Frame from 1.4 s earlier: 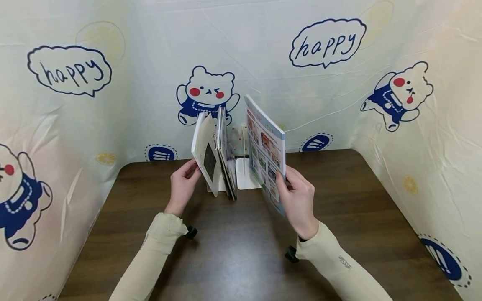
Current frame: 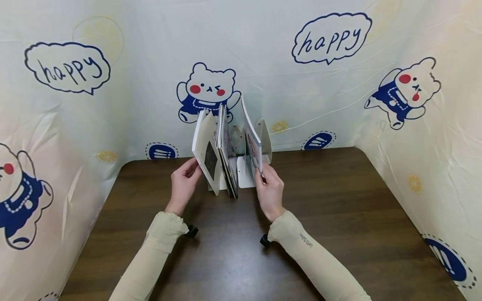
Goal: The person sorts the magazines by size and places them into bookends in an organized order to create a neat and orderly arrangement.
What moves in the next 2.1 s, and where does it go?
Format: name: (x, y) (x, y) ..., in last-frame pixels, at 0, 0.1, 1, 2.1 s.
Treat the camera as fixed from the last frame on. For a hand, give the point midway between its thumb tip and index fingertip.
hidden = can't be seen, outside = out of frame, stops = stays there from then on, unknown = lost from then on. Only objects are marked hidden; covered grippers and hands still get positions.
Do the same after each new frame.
light blue magazine with picture grid: (253, 140) (253, 141) (248, 142) (243, 141)

